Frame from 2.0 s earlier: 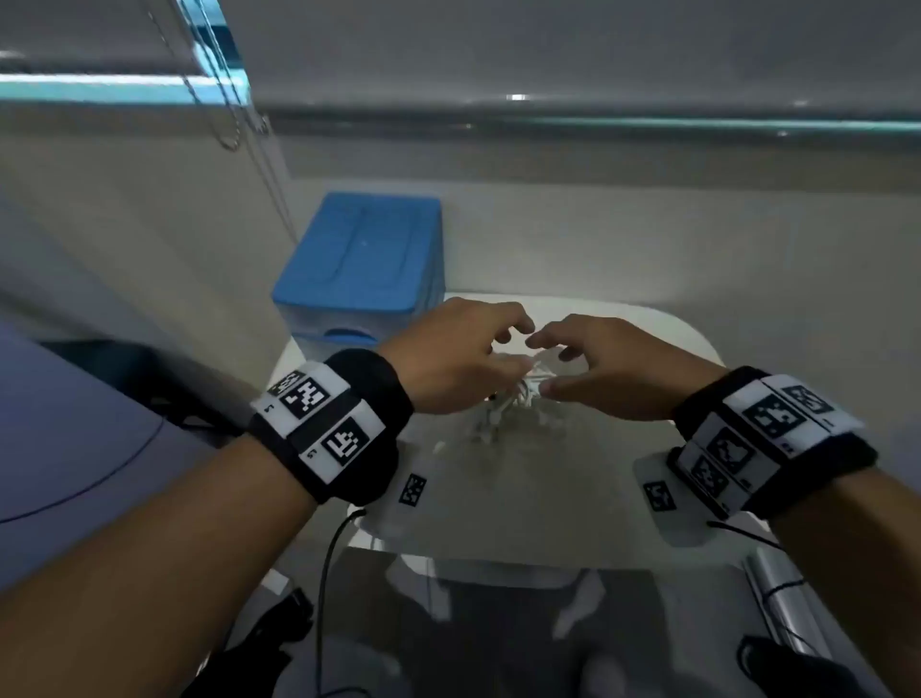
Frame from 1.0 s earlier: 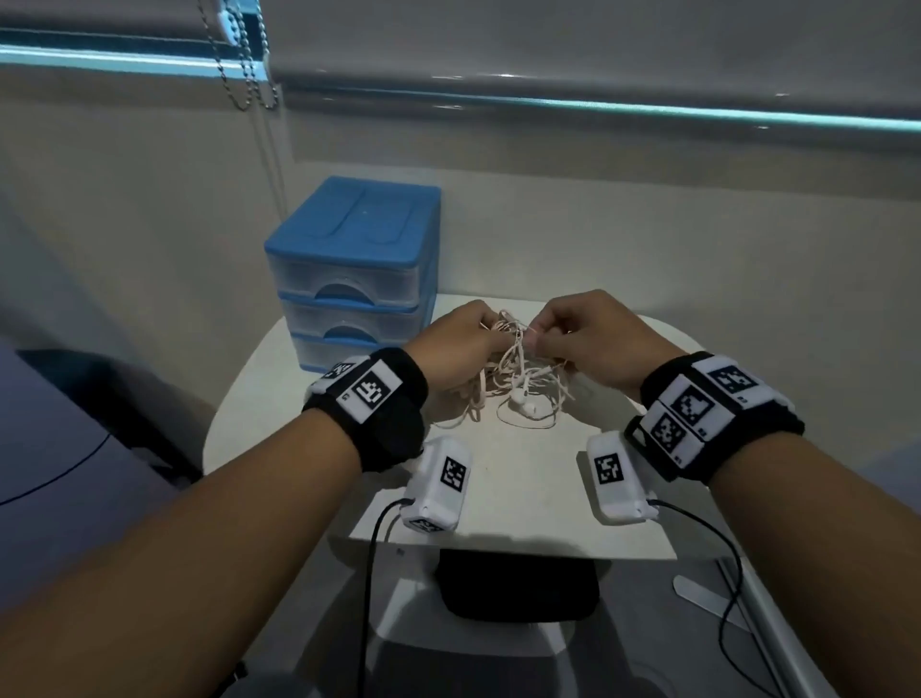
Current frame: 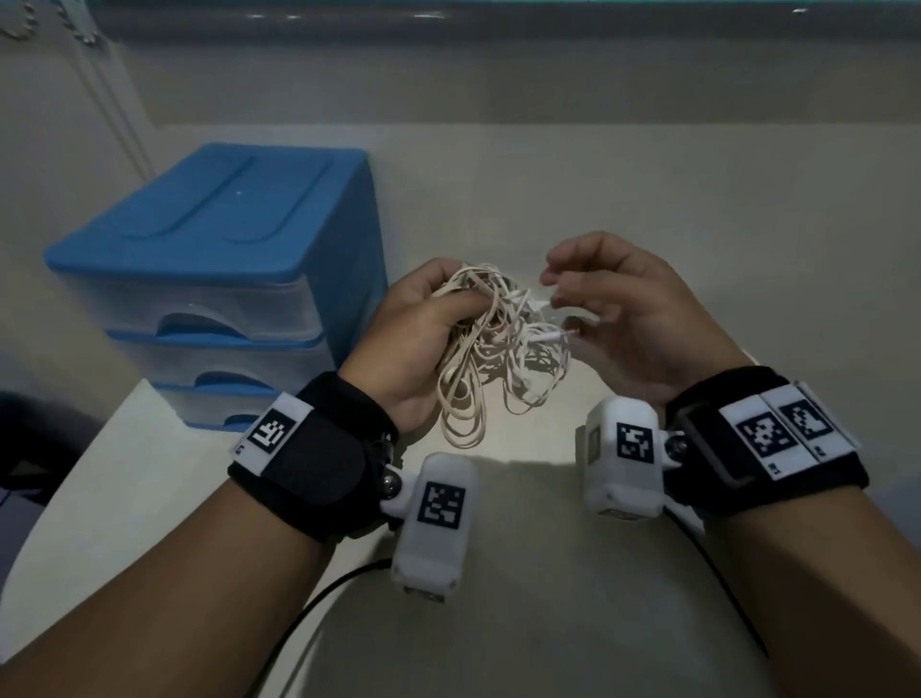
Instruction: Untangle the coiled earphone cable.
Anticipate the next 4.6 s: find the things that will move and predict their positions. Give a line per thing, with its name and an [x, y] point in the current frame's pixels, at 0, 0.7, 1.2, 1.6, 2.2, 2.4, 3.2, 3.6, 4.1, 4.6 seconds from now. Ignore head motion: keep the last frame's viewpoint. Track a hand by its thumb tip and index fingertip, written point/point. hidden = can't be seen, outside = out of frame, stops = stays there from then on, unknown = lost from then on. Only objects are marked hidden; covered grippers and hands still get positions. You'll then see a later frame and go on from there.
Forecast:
tangled white earphones: [501, 345] [491, 348] [523, 341] [515, 350] [516, 348] [517, 351] [496, 341] [499, 341] [496, 346] [483, 344]
left hand: [490, 303]/[494, 282] [497, 300]/[500, 274] [499, 310]/[512, 267] [520, 325]/[525, 289] [535, 338]/[529, 278] [534, 343]/[528, 283] [503, 306]/[500, 277] [502, 312]/[510, 268] [512, 296]/[522, 267] [493, 279]/[506, 262]
right hand: [557, 289]/[558, 266] [542, 340]/[548, 332] [565, 299]/[576, 295] [560, 312]/[561, 300] [576, 299]/[576, 283] [567, 309]/[574, 289] [555, 303]/[566, 310] [627, 233]/[637, 244] [648, 247]/[623, 273] [565, 303]/[575, 306]

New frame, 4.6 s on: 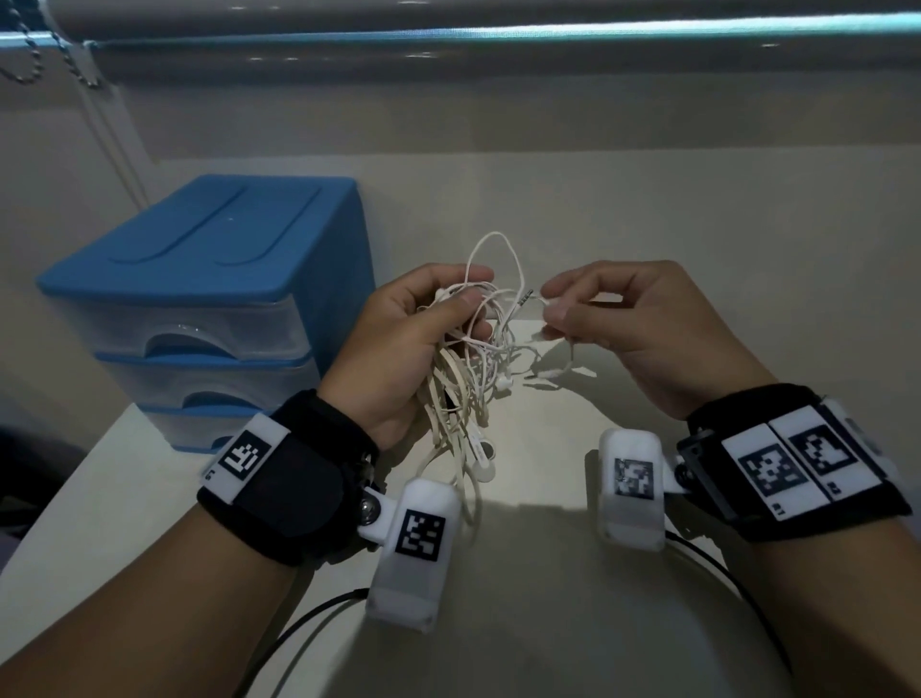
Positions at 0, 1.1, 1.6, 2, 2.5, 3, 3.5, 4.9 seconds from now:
left hand: [479, 297]/[491, 281] [490, 303]/[503, 295] [495, 304]/[505, 307] [497, 307]/[499, 319] [465, 313]/[503, 297] [481, 312]/[493, 261] [493, 326]/[494, 269] [486, 312]/[480, 275]
right hand: [551, 319]/[560, 322] [550, 309]/[536, 317] [532, 327]/[531, 327] [600, 237]/[584, 260] [596, 270]/[590, 289] [521, 313]/[514, 294] [544, 272]/[543, 282] [497, 395]/[483, 354]

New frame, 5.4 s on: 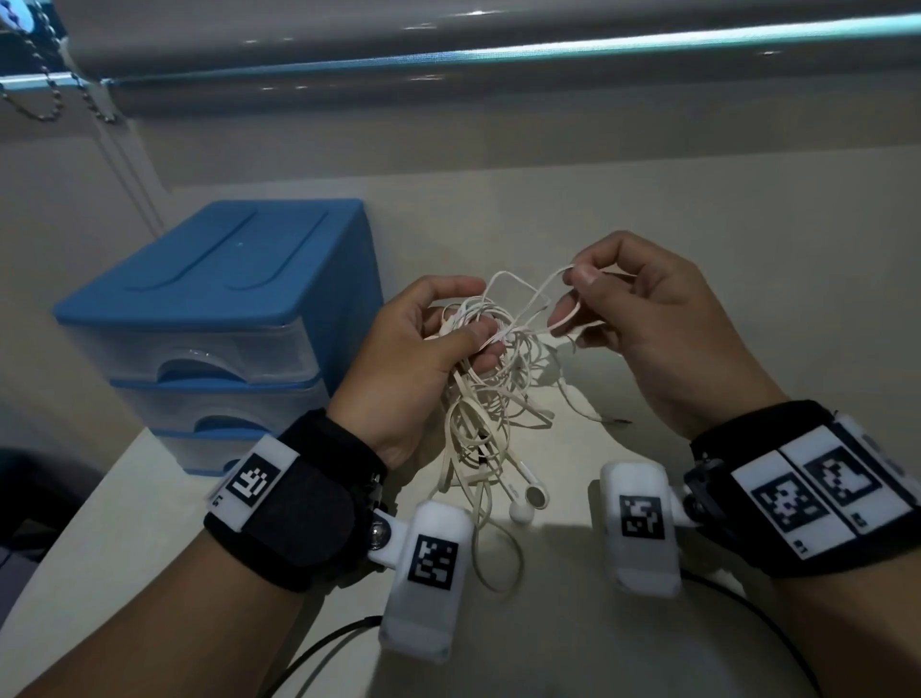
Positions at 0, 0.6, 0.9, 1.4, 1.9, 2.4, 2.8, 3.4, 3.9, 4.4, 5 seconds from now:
tangled white earphones: [489, 383] [485, 373] [482, 380] [491, 383] [489, 386] [491, 386] [498, 388] [501, 417] [502, 408] [496, 391] [498, 401]
left hand: [492, 325]/[488, 291] [480, 310]/[474, 274] [475, 310]/[468, 274] [484, 320]/[483, 292] [481, 321]/[484, 294] [484, 317]/[483, 282] [500, 331]/[505, 300] [512, 336]/[516, 290] [508, 335]/[520, 315] [459, 318]/[501, 293] [498, 322]/[511, 311]
right hand: [578, 275]/[573, 288] [540, 368]/[552, 382] [567, 363]/[582, 380] [564, 352]/[566, 371] [665, 306]/[677, 331] [619, 298]/[626, 346] [556, 304]/[542, 260] [515, 343]/[518, 328] [580, 282]/[587, 290] [587, 291]/[579, 301] [552, 313]/[538, 314]

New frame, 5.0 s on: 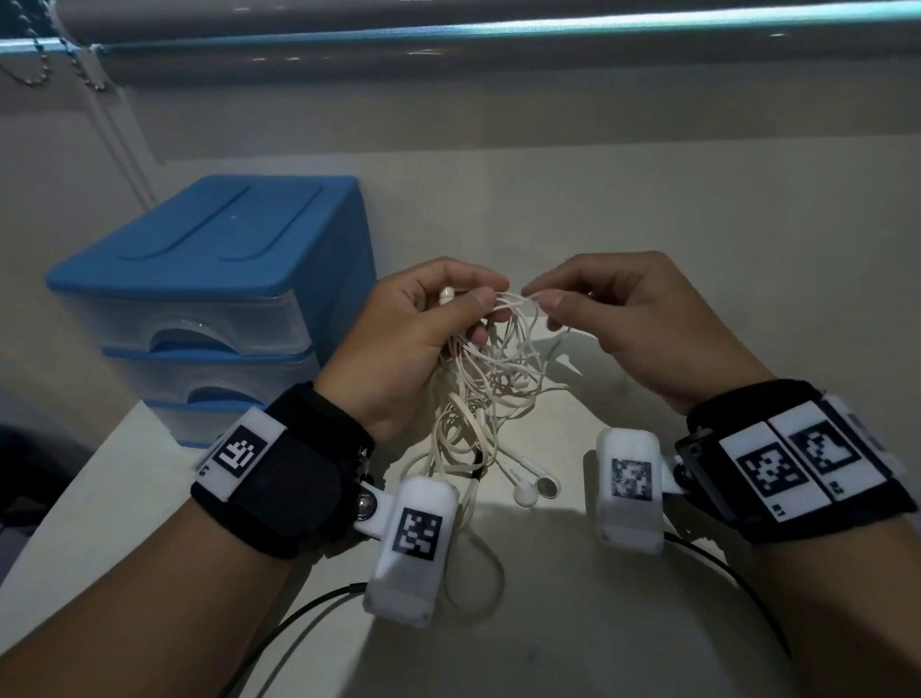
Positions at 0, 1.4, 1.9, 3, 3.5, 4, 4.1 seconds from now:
left hand: [490, 301]/[503, 291] [498, 302]/[505, 297] [489, 303]/[494, 300] [468, 292]/[505, 252] [459, 280]/[484, 273] [460, 282]/[474, 265] [458, 302]/[466, 253]
right hand: [544, 294]/[530, 295] [552, 271]/[546, 293] [718, 206]/[705, 210] [540, 337]/[512, 319] [519, 350]/[533, 342] [514, 351]/[532, 351] [520, 352]/[538, 352]

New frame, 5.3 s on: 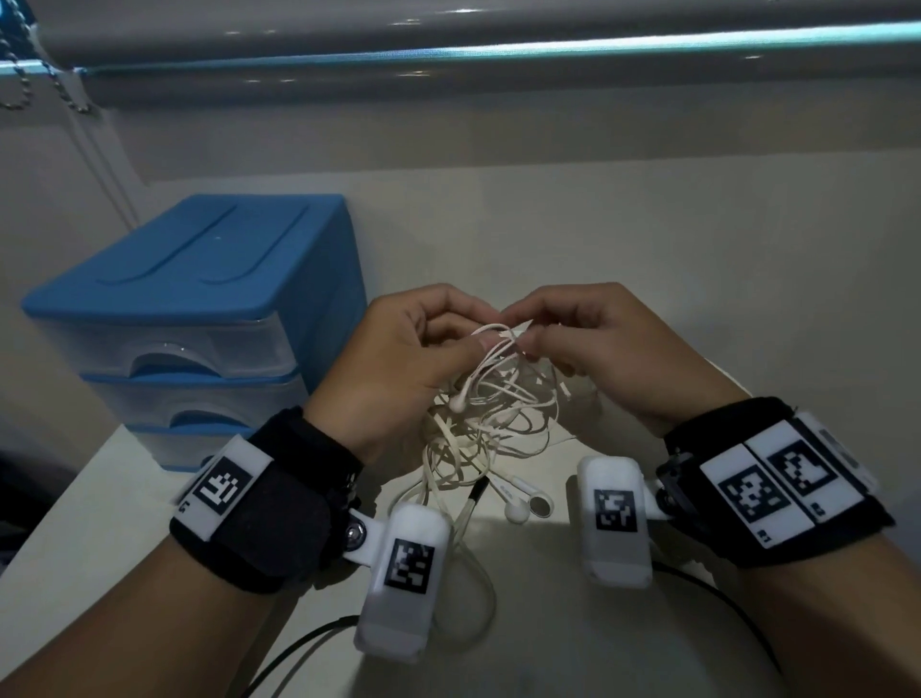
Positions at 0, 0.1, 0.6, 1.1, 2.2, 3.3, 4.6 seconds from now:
tangled white earphones: [489, 406] [491, 407] [491, 415] [480, 415] [468, 416] [471, 415] [482, 412]
left hand: [497, 342]/[499, 325] [496, 342]/[497, 332] [488, 329]/[491, 334] [487, 306]/[493, 340] [470, 309]/[481, 336] [490, 320]/[500, 325] [444, 303]/[485, 265]
right hand: [516, 344]/[499, 333] [506, 334]/[503, 343] [506, 336]/[502, 343] [539, 275]/[532, 308] [648, 226]/[642, 172] [547, 296]/[554, 306] [530, 303]/[510, 275]

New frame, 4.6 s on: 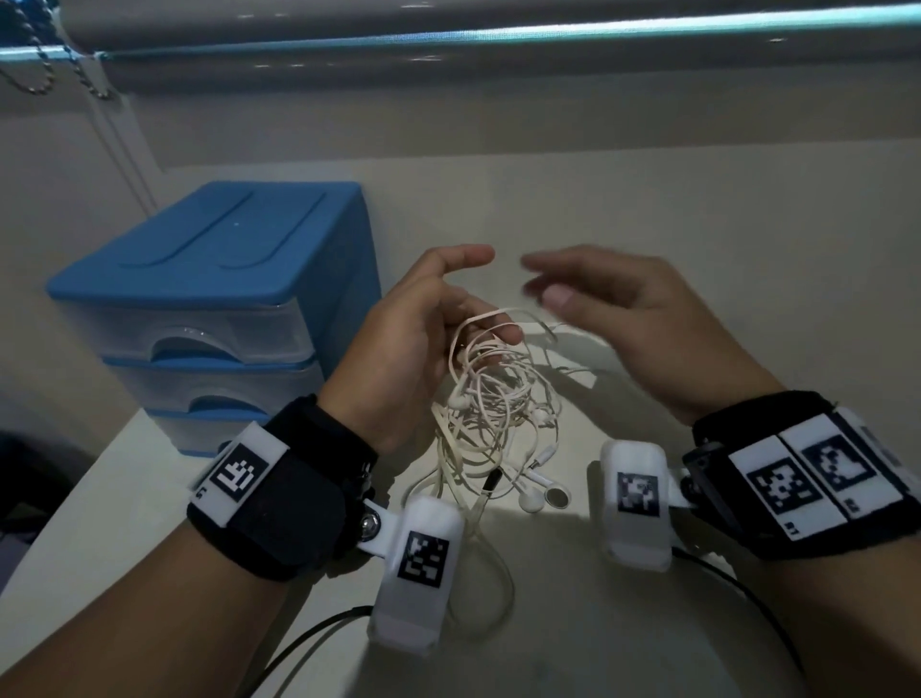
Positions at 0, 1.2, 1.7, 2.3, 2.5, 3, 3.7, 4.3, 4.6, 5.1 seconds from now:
tangled white earphones: [497, 403] [504, 396] [510, 389] [508, 390] [508, 390] [502, 395] [513, 406] [509, 411] [515, 412] [518, 410]
left hand: [460, 293]/[501, 254] [488, 309]/[498, 318] [481, 334]/[491, 332] [489, 335]/[484, 326] [490, 335]/[486, 326] [485, 334]/[480, 323] [495, 359]/[489, 354] [486, 363]/[470, 363] [502, 373]/[490, 365] [513, 387]/[508, 372]
right hand: [547, 294]/[527, 265] [561, 347]/[532, 356] [544, 335]/[545, 340] [573, 354]/[539, 349] [564, 354]/[534, 348] [548, 408]/[518, 358] [548, 341]/[533, 338] [546, 388]/[533, 369] [552, 377]/[534, 367] [562, 372]/[528, 356]

